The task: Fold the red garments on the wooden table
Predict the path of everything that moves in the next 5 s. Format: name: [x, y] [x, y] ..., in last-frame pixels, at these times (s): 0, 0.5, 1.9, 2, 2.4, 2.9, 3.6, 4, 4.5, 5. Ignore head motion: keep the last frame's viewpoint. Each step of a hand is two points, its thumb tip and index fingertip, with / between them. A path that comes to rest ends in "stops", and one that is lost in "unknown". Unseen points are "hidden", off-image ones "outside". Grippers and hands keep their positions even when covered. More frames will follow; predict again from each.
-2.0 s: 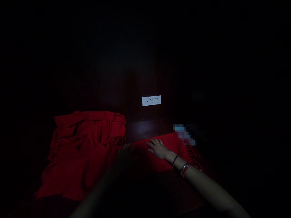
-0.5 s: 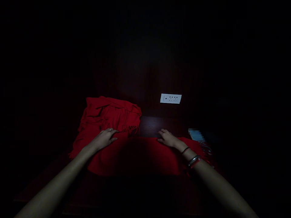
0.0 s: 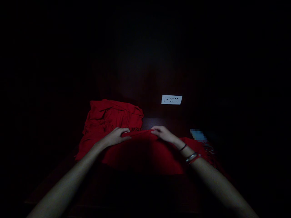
red fringed scarf: [143, 151] [154, 143] [156, 136] [159, 134] [159, 146] [165, 140] [158, 149] [178, 154] [164, 143] [146, 143]
left hand: [132, 137]/[131, 136] [122, 131]/[123, 134] [126, 138]/[124, 137] [126, 135]/[125, 135] [143, 132]/[141, 134] [129, 128]/[125, 132] [135, 130]/[133, 135] [147, 134]/[148, 133] [133, 132]/[137, 132] [99, 125]/[102, 125]
right hand: [151, 132]/[150, 134] [188, 133]/[186, 128] [178, 119]/[175, 121] [190, 121]/[189, 122] [151, 134]/[150, 134] [182, 128]/[179, 125] [153, 131]/[154, 132] [186, 148]/[183, 146] [178, 136]/[178, 137] [160, 141]/[158, 133]

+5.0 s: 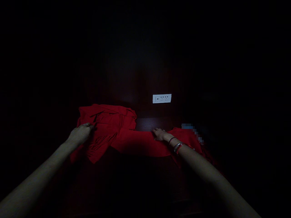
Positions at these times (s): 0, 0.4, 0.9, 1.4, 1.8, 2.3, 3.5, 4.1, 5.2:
red fringed scarf: [141, 143] [147, 144] [155, 135] [143, 132] [155, 133] [164, 133] [157, 132] [156, 129] [156, 141]
left hand: [90, 131]/[94, 130] [126, 132]/[127, 126] [143, 121]/[140, 123] [102, 105]/[98, 107] [130, 124]/[133, 120] [153, 120]/[152, 120] [146, 139]/[146, 133] [124, 133]/[125, 129] [146, 134]/[148, 126]
right hand: [154, 140]/[152, 131] [162, 133]/[162, 133] [163, 126]/[162, 123] [170, 136]/[172, 135] [173, 108]/[173, 107] [163, 121]/[164, 122] [173, 137]/[171, 133] [174, 116]/[174, 116] [161, 131]/[159, 130]

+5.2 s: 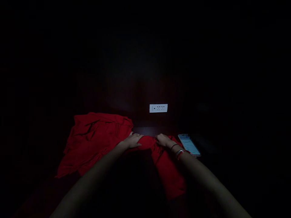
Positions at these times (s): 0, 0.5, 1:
red fringed scarf: [152, 153] [152, 137] [149, 124]
left hand: [142, 145]/[144, 136] [139, 129]/[136, 129] [129, 117]/[127, 121]
right hand: [158, 141]/[156, 140] [174, 108]/[172, 108] [172, 112]/[171, 108]

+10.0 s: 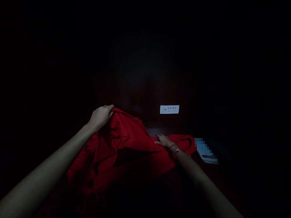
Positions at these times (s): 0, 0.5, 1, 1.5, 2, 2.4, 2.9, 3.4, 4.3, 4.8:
red fringed scarf: [130, 142] [132, 132] [142, 123] [136, 136] [142, 124] [140, 155] [139, 157] [142, 159] [142, 161] [140, 161]
left hand: [112, 112]/[114, 110] [104, 111]/[103, 110] [111, 114]/[110, 116] [126, 118]/[124, 119] [118, 120]/[118, 119] [130, 149]/[131, 142] [131, 146]/[132, 144] [138, 146]/[140, 141] [135, 152]/[140, 146] [134, 151]/[139, 144]
right hand: [155, 141]/[156, 136] [169, 125]/[167, 126] unknown

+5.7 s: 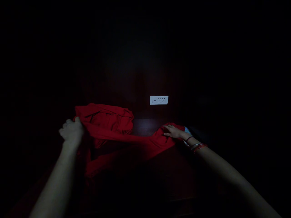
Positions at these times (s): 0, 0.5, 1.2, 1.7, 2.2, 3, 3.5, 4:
red fringed scarf: [132, 144] [133, 144] [132, 109] [126, 110] [130, 126] [117, 95] [124, 88] [137, 111]
left hand: [87, 128]/[86, 120] [133, 129]/[136, 127] [93, 91]/[93, 90] [56, 82]/[58, 79] [111, 123]/[109, 113] [84, 46]/[88, 48] [61, 64]/[62, 65] unknown
right hand: [166, 136]/[163, 127] [169, 117]/[164, 115] [189, 90]/[185, 88] [186, 97]/[187, 98] [170, 100]/[170, 104] [174, 100]/[172, 100] [213, 72]/[208, 71] [196, 97]/[191, 97]

